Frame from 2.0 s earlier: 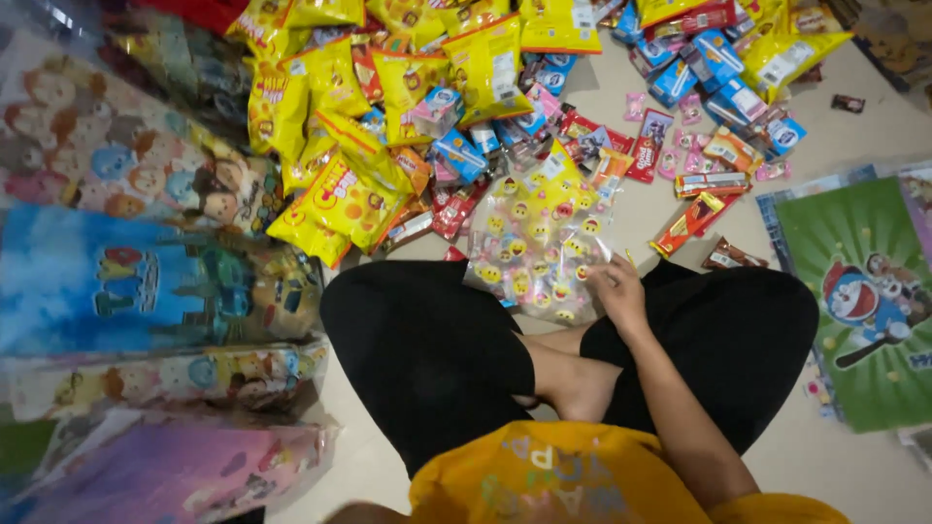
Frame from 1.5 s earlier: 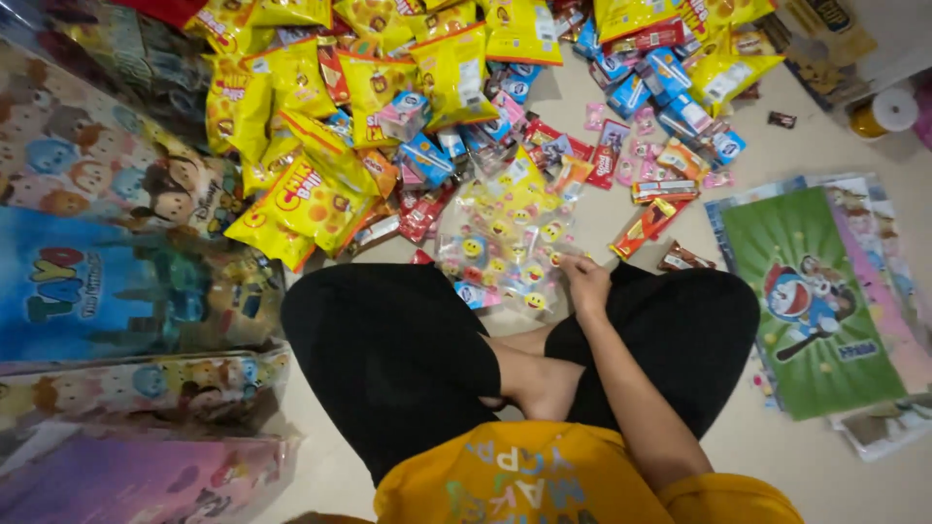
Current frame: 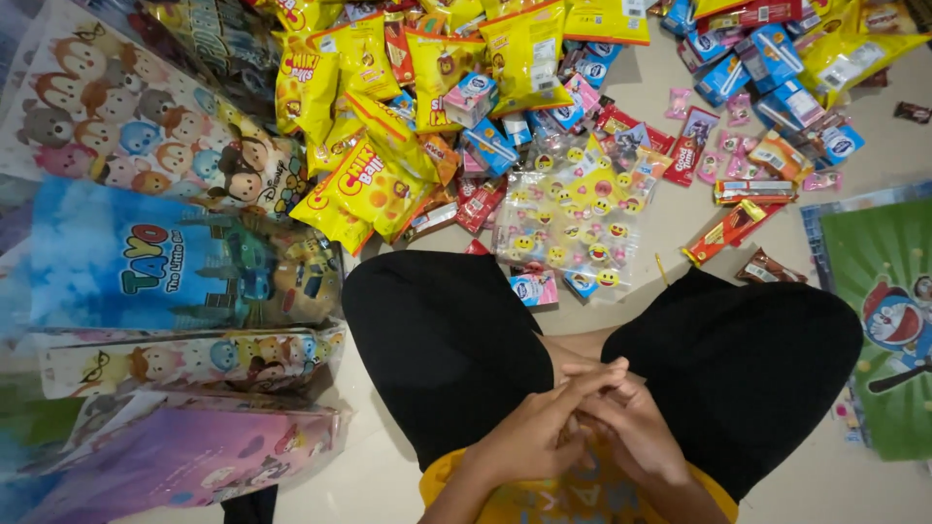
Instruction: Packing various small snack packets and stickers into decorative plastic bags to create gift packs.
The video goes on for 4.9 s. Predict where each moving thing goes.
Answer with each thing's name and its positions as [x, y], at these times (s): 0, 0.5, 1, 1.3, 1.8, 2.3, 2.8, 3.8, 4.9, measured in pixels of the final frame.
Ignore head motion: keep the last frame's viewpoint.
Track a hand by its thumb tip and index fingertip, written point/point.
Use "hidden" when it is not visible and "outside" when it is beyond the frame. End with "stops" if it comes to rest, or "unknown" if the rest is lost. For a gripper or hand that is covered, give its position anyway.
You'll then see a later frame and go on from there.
clear emoji-print plastic bag: [571, 218] [571, 218] [584, 210] [585, 195] [580, 222] [588, 226] [592, 224] [589, 220] [591, 187]
left hand: [586, 440]/[624, 368] [547, 285]/[555, 268] [549, 165]/[533, 141] [536, 152]/[534, 143] [521, 256]/[500, 216] [538, 267]/[525, 224] [557, 277]/[546, 242] [554, 287]/[572, 268] [506, 150]/[468, 145]
right hand: [577, 392]/[564, 367] [600, 295]/[606, 266] [642, 182]/[648, 176] [669, 167]/[670, 162] [648, 241]/[680, 218] [635, 273]/[654, 250] [612, 294]/[621, 273] [612, 290]/[617, 285] [607, 259]/[596, 208]

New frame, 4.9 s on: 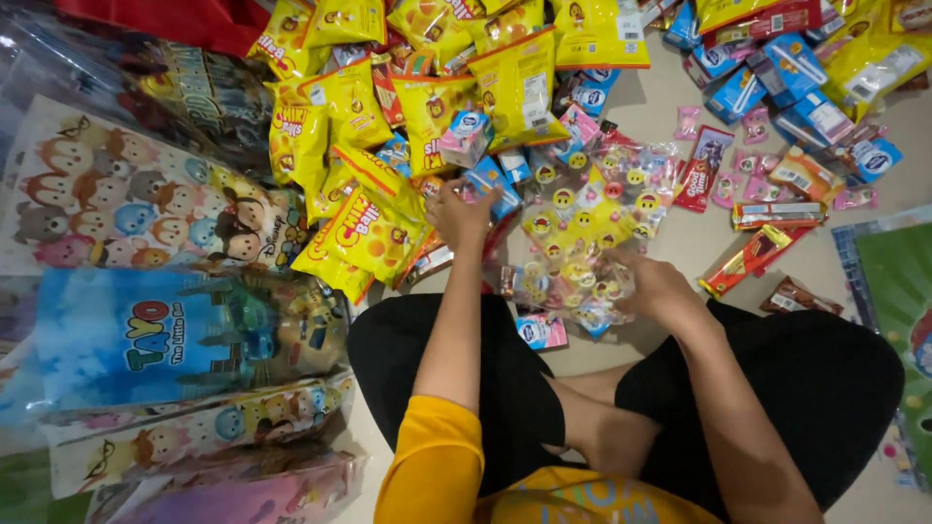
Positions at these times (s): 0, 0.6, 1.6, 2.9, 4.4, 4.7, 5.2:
clear emoji-print plastic bag: [590, 233] [609, 237] [593, 245] [604, 242] [609, 246] [617, 245] [602, 241]
blue milk carton: [491, 186] [586, 248] [595, 306] stops
red snack packet: [478, 247] [478, 247] [485, 231] [605, 294] [585, 287] stops
small dark red snack packet: hidden hidden [456, 231] [456, 231] [558, 225] [605, 263] hidden
left hand: [501, 192]/[463, 187] [588, 268]/[565, 222] [489, 256]/[470, 228] [570, 283]/[573, 289] [553, 219]/[562, 206] [620, 264]/[625, 259] [577, 288]/[571, 276]
right hand: [611, 309]/[597, 252] [613, 322]/[607, 264] [624, 329]/[609, 267] [619, 326]/[617, 269] [620, 327]/[615, 270] [618, 325]/[617, 272] [622, 331]/[622, 272]

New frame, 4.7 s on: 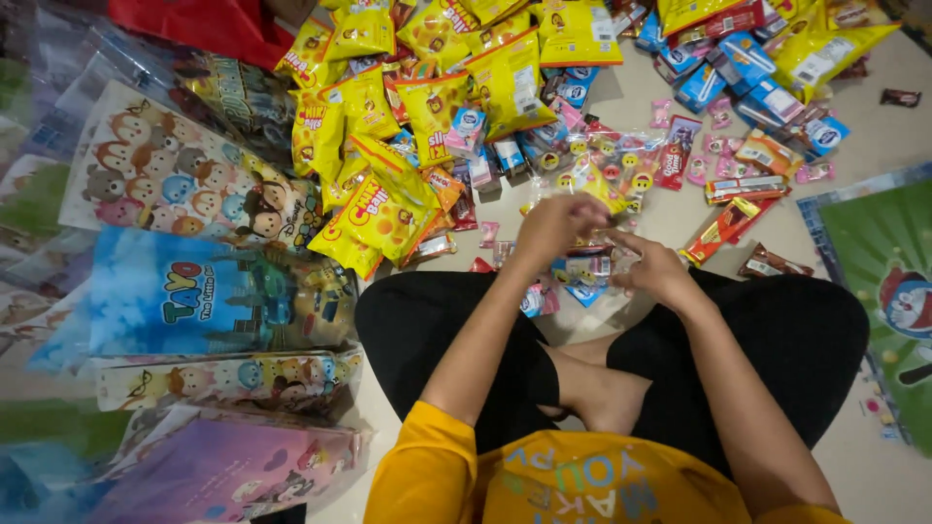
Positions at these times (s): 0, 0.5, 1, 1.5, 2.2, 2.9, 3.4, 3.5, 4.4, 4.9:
clear emoji-print plastic bag: [600, 211] [586, 207] [579, 211] [582, 209] [574, 210] [581, 217] [579, 209] [575, 207] [577, 215] [586, 217]
orange and green snack packet: [444, 188] [444, 188] [444, 188] [445, 181] [454, 167] [590, 268] [574, 256] [574, 256] [574, 256] hidden
long red-orange wafer packet: [433, 247] [433, 247] [433, 247] [433, 247] [433, 247] [433, 247] [436, 244] [441, 243] [566, 217] hidden
left hand: [602, 222]/[607, 218] [567, 258]/[562, 248] [481, 219]/[473, 193] [474, 204]/[463, 191] [452, 175]/[440, 156] [560, 251]/[563, 259] [440, 257]/[436, 228] [437, 250]/[436, 221] [530, 211]/[532, 193] [595, 257]/[602, 254]

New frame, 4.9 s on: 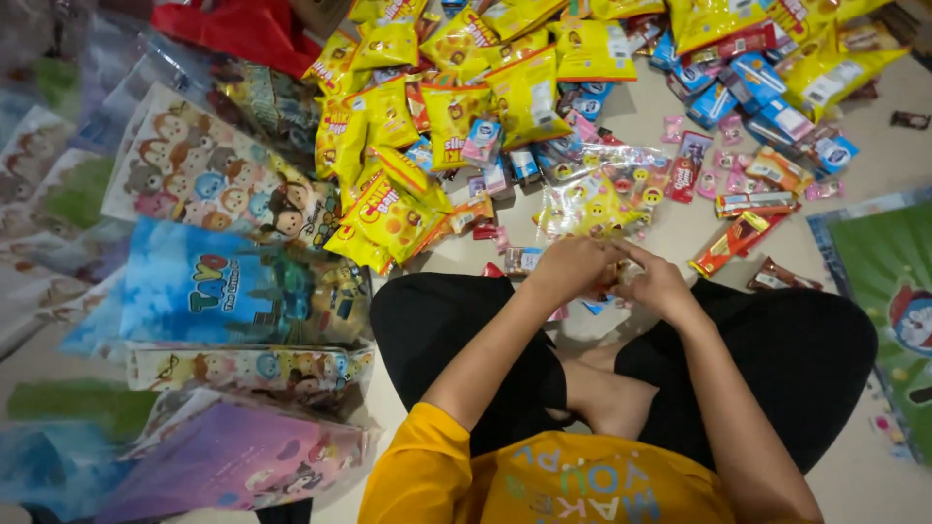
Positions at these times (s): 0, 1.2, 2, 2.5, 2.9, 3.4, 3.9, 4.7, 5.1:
clear emoji-print plastic bag: [600, 226] [588, 170] [578, 183] [575, 178] [566, 195] [571, 196] [578, 150] [464, 30] [393, 201]
yellow Chiki Balls snack bag: [392, 213] [392, 213] [382, 207] [385, 207] [474, 94] [555, 176] [575, 163] [500, 91] [418, 311]
left hand: [608, 264]/[615, 262] [507, 168]/[540, 129] [374, 191]/[341, 202] [388, 209]/[366, 222] [419, 147]/[416, 117] [517, 199]/[502, 169] [507, 132]/[509, 144] outside [230, 375]/[221, 358]
right hand: [619, 287]/[607, 243] [657, 192]/[611, 130] [605, 185]/[571, 126] [593, 182]/[559, 129] [591, 189]/[569, 142] [595, 195]/[577, 150] [685, 95]/[673, 28] [560, 217]/[536, 193] [535, 359]/[501, 305]

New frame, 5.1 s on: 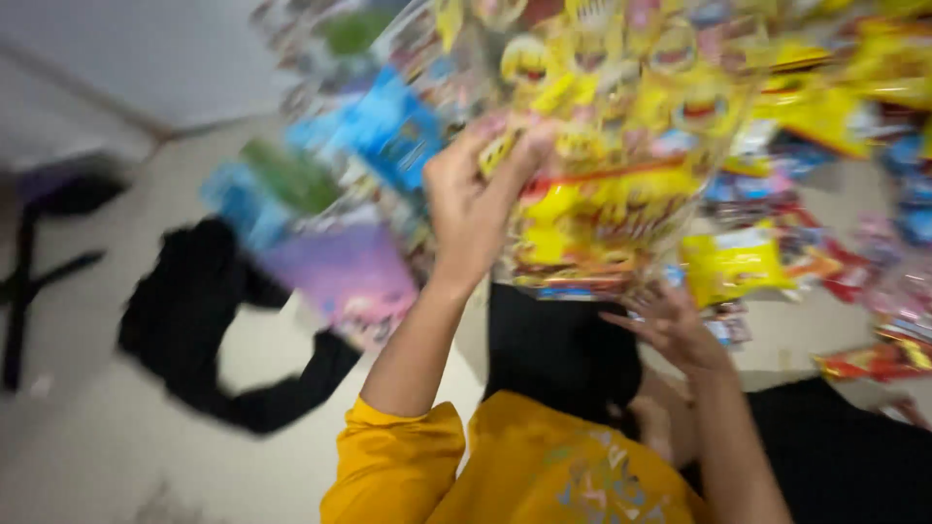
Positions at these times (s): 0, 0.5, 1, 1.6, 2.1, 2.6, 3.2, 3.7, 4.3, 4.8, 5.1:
clear emoji-print plastic bag: [612, 131] [346, 264] [384, 266] stops
yellow Chiki Balls snack bag: [604, 215] [397, 307] [410, 307] stops
green Doraemon plastic bag: hidden hidden hidden outside outside outside [773, 276] [771, 252] [761, 263] [777, 256] [789, 255]
left hand: [545, 135]/[538, 124] [329, 284]/[334, 285] [333, 318]/[294, 332] [662, 418]/[681, 417] [673, 421]/[682, 415] [653, 367]/[645, 332] [656, 259]/[676, 265] [672, 261]/[662, 262] [677, 295]/[668, 276] [691, 295]/[693, 242] [730, 282]/[728, 266]
right hand: [650, 325]/[639, 269] [693, 324]/[675, 297] [728, 332]/[718, 311] outside outside outside [783, 305]/[780, 296] [711, 351]/[749, 313] [739, 347]/[751, 343] [734, 335]/[749, 331] [735, 334]/[751, 327]

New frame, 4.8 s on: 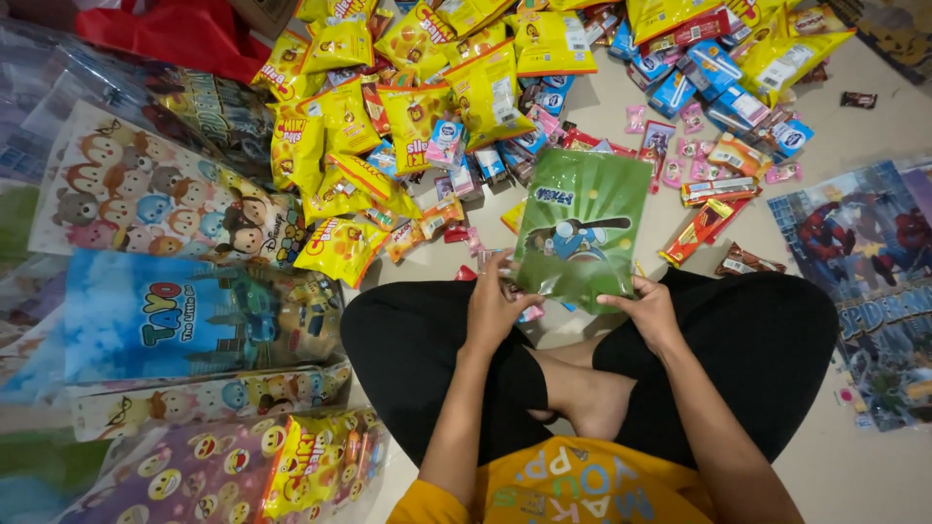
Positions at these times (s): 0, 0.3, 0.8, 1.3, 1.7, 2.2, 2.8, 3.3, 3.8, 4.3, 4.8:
green Doraemon plastic bag: [580, 233] [583, 235] [593, 228] [593, 236] [591, 240] [592, 241] [595, 227] [600, 226] [589, 222] [590, 220] [598, 226]
pink and blue milk carton: [527, 310] [527, 310] [527, 310] [527, 310] [527, 300] [497, 231] [596, 267] [593, 276] stops
maroon cookie packet: hidden hidden hidden hidden hidden hidden hidden hidden [447, 210] [454, 220] [580, 249]
left hand: [540, 299]/[513, 250] [555, 290]/[545, 274] [542, 282]/[563, 265] [532, 258]/[532, 243] [526, 309]/[516, 290] [474, 234]/[502, 211] [593, 277]/[601, 252] [563, 244]/[569, 224] [476, 233]/[463, 206] [459, 237]/[439, 226] [581, 254]/[574, 242]
right hand: [596, 301]/[605, 289] [596, 301]/[604, 285] [603, 287]/[606, 279] [630, 279]/[628, 258] [621, 283]/[621, 257] [613, 280]/[610, 244] [629, 282]/[618, 244] [636, 285]/[622, 241] [630, 285]/[620, 241] [631, 281]/[621, 239] [626, 287]/[619, 245]

